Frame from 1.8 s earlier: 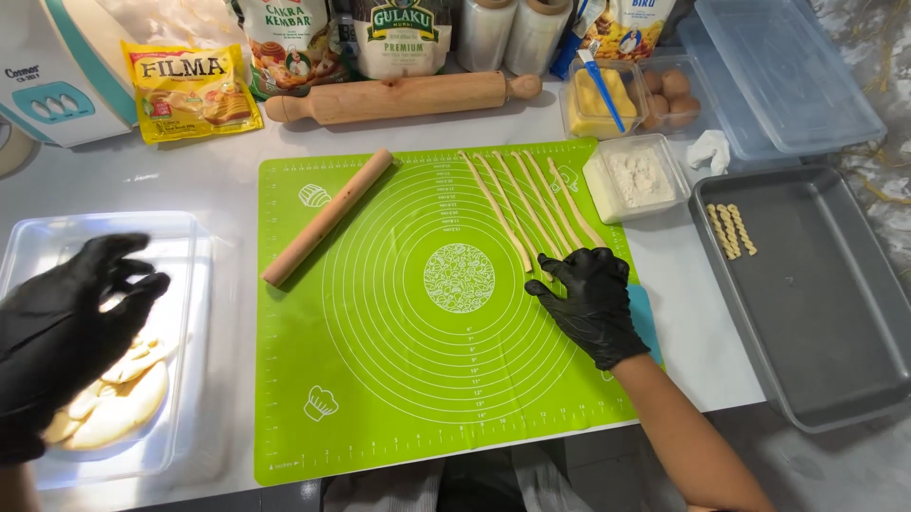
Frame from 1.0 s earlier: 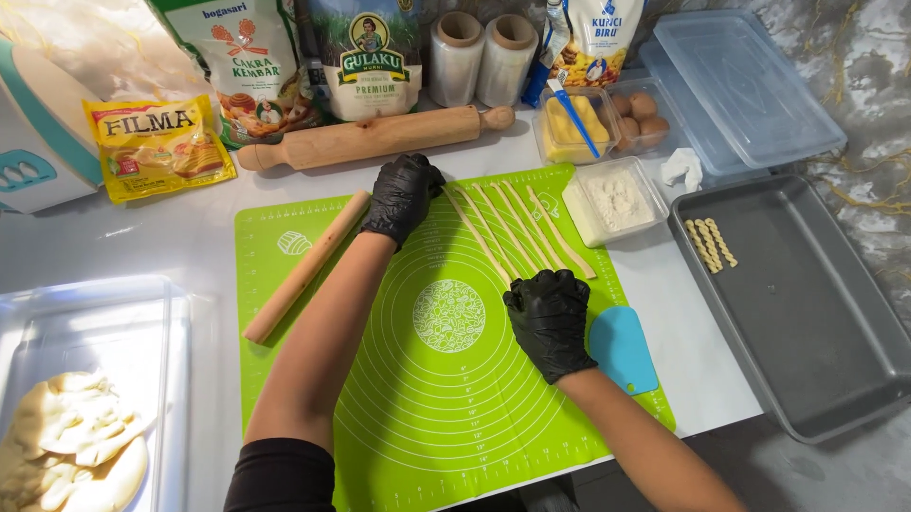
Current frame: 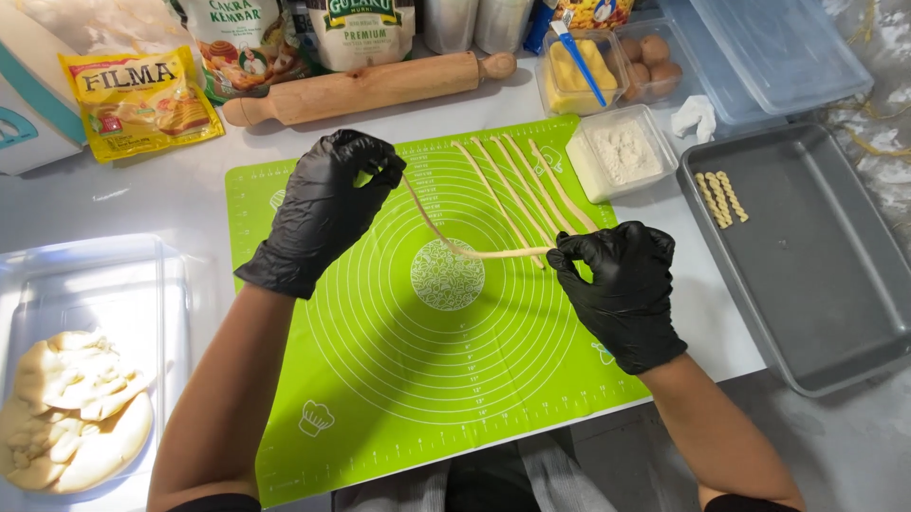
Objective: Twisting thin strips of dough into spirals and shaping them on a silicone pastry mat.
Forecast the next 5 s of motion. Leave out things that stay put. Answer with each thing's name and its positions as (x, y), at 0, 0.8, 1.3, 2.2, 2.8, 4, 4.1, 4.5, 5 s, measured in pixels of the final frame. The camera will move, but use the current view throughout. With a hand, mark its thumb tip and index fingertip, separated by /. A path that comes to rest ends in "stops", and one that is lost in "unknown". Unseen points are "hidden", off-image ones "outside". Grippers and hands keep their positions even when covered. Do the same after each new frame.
thin dough strip: (458, 250) (473, 317) (466, 313) (469, 313) (472, 314) (462, 329) (461, 328) (468, 331) (473, 321)
left hand: (398, 176)/(398, 161) (361, 330)/(363, 302) (393, 346)/(392, 296) (400, 348)/(389, 293) (397, 346)/(388, 292) (366, 310)/(378, 303) (375, 305)/(383, 292) (369, 278)/(379, 272) (371, 299)/(371, 285)
right hand: (556, 282)/(570, 248) (572, 318)/(591, 281) (523, 315)/(556, 254) (529, 402)/(529, 358) (524, 391)/(538, 344) (531, 405)/(535, 384) (529, 406)/(531, 396) (570, 359)/(571, 342) (561, 348)/(566, 311)

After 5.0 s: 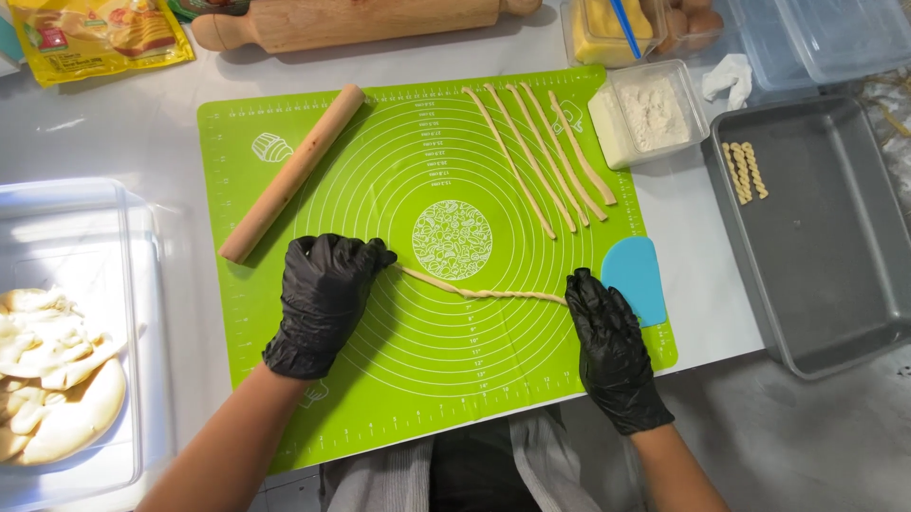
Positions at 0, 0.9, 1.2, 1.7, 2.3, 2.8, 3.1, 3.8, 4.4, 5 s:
thin dough strip: (478, 294) (469, 306) (473, 313) (473, 321) (451, 325) (482, 279) (480, 279) (473, 288) (463, 315) (455, 322)
left hand: (368, 266)/(368, 252) (383, 264)/(384, 243) (378, 265)/(384, 242) (384, 260)/(388, 243) (374, 258)/(379, 253) (367, 260)/(376, 243) (374, 267)/(376, 251) (376, 265)/(376, 236) (385, 260)/(385, 246) (382, 261)/(383, 251)
right hand: (566, 325)/(574, 286) (535, 384)/(556, 330) (554, 373)/(583, 330) (539, 377)/(552, 359) (535, 384)/(532, 375) (587, 290)/(597, 253) (563, 300)/(579, 256) (550, 347)/(564, 299) (541, 367)/(554, 327) (533, 381)/(536, 364)

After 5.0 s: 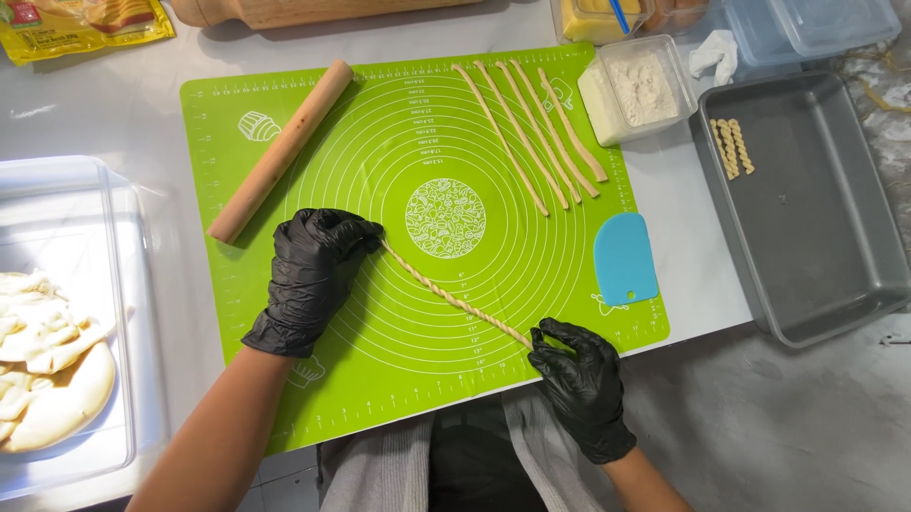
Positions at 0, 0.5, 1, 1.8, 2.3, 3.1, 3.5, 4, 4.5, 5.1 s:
thin dough strip: (453, 299) (464, 290) (470, 250) (468, 268) (463, 283) (460, 296) (454, 302) (455, 302) (465, 240) (464, 267)
left hand: (379, 238)/(379, 227) (364, 230)/(374, 224) (367, 243)/(366, 230) (378, 229)/(373, 221) (377, 234)/(370, 223) (376, 237)/(373, 225) (374, 237)/(371, 226) (365, 233)/(370, 223) (359, 228)/(349, 225) (372, 234)/(373, 216)
right hand: (531, 355)/(534, 339) (557, 309)/(562, 296) (562, 273)/(569, 240) (550, 316)/(560, 281) (545, 339)/(562, 308) (553, 334)/(558, 307) (546, 357)/(544, 340) (548, 348)/(550, 329) (566, 243)/(575, 228) (543, 301)/(568, 274)

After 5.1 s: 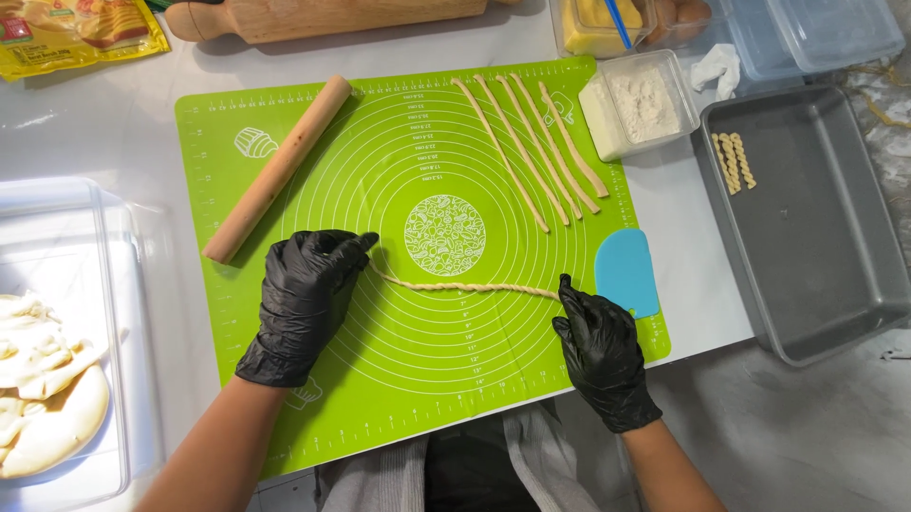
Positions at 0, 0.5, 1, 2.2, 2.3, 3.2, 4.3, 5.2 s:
thin dough strip: (463, 287) (467, 292) (466, 299) (496, 318) (495, 330) (491, 297) (496, 291) (493, 290)
left hand: (369, 257)/(370, 238) (368, 275)/(377, 259) (358, 279)/(370, 264) (498, 281)/(499, 276) (508, 283)/(507, 277) (461, 262)/(478, 284) (464, 291)/(471, 251) (467, 286)/(479, 272)
right hand: (542, 319)/(567, 292) (535, 329)/(560, 300) (550, 329)/(557, 315) (552, 299)/(543, 277) (544, 303)/(539, 277) (523, 294)/(514, 252) (550, 284)/(533, 249) (551, 280)/(540, 252)

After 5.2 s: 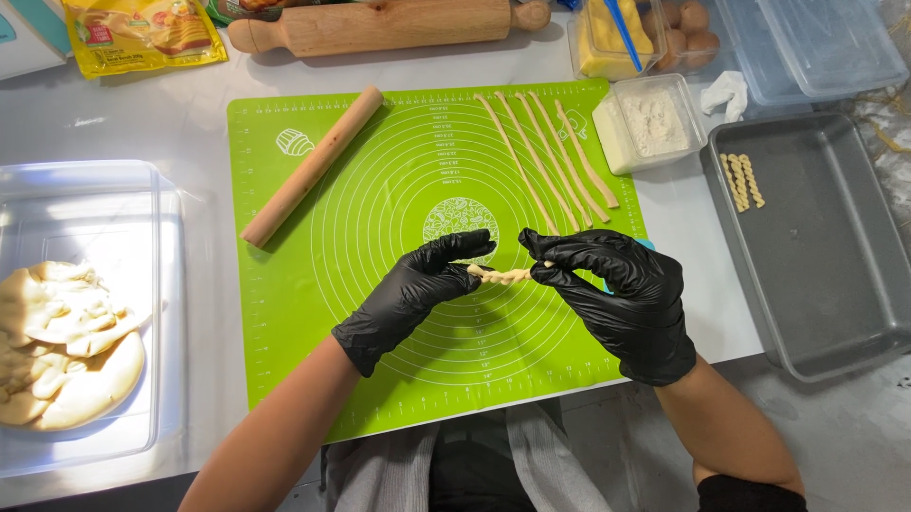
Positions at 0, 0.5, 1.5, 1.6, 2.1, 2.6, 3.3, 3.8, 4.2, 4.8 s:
blue plastic dough scraper: (645, 245) (645, 245) (645, 245) (645, 245) (645, 245) (645, 245) (645, 245) (645, 245) (653, 265) (625, 281)
left hand: (482, 270)/(494, 259) (464, 274)/(490, 257) (472, 274)/(489, 261) (484, 272)/(485, 248) (484, 285)/(484, 250) (473, 286)/(481, 272) (468, 286)/(468, 262) (471, 279)/(463, 257) (462, 288)/(465, 268) (500, 301)/(511, 260)
right hand: (561, 266)/(552, 240) (566, 266)/(559, 243) (563, 274)/(561, 254) (561, 275)/(559, 256) (544, 278)/(544, 261) (524, 284)/(531, 263) (540, 296)/(555, 260) (570, 289)/(632, 248) (612, 280)/(693, 266) (611, 295)/(644, 269)

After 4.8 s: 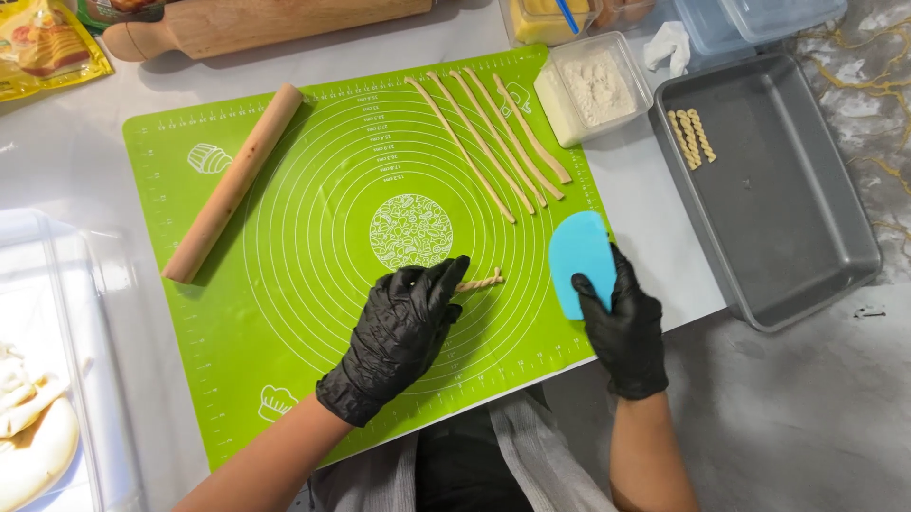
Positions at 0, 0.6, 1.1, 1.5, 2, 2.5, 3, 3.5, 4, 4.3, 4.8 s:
thin dough strip: (468, 286) (474, 279) (470, 279) (448, 285) (452, 286) (450, 290) (573, 249) (740, 137) (703, 130) (700, 129) (716, 135)
blue plastic dough scraper: (582, 265) (495, 274) (498, 272) (614, 258) (603, 257) stops
left hand: (456, 304)/(461, 261) (456, 305)/(460, 259) (450, 303)/(456, 264) (401, 275)/(399, 261) (425, 289)/(414, 269) (428, 303)/(426, 290) (556, 250)/(558, 234) (731, 117)/(733, 109) (693, 110)/(688, 103) (688, 110)/(685, 103) (710, 103)/(709, 102)
right hand: (570, 279)/(602, 247) (494, 303)/(510, 258) (497, 301)/(510, 261) (603, 265)/(657, 230) (487, 301)/(495, 274) (461, 304)/(460, 281) (589, 260)/(603, 259) (756, 155)/(769, 149) (717, 145)/(740, 143) (728, 142)/(750, 134) (739, 143)/(758, 129)

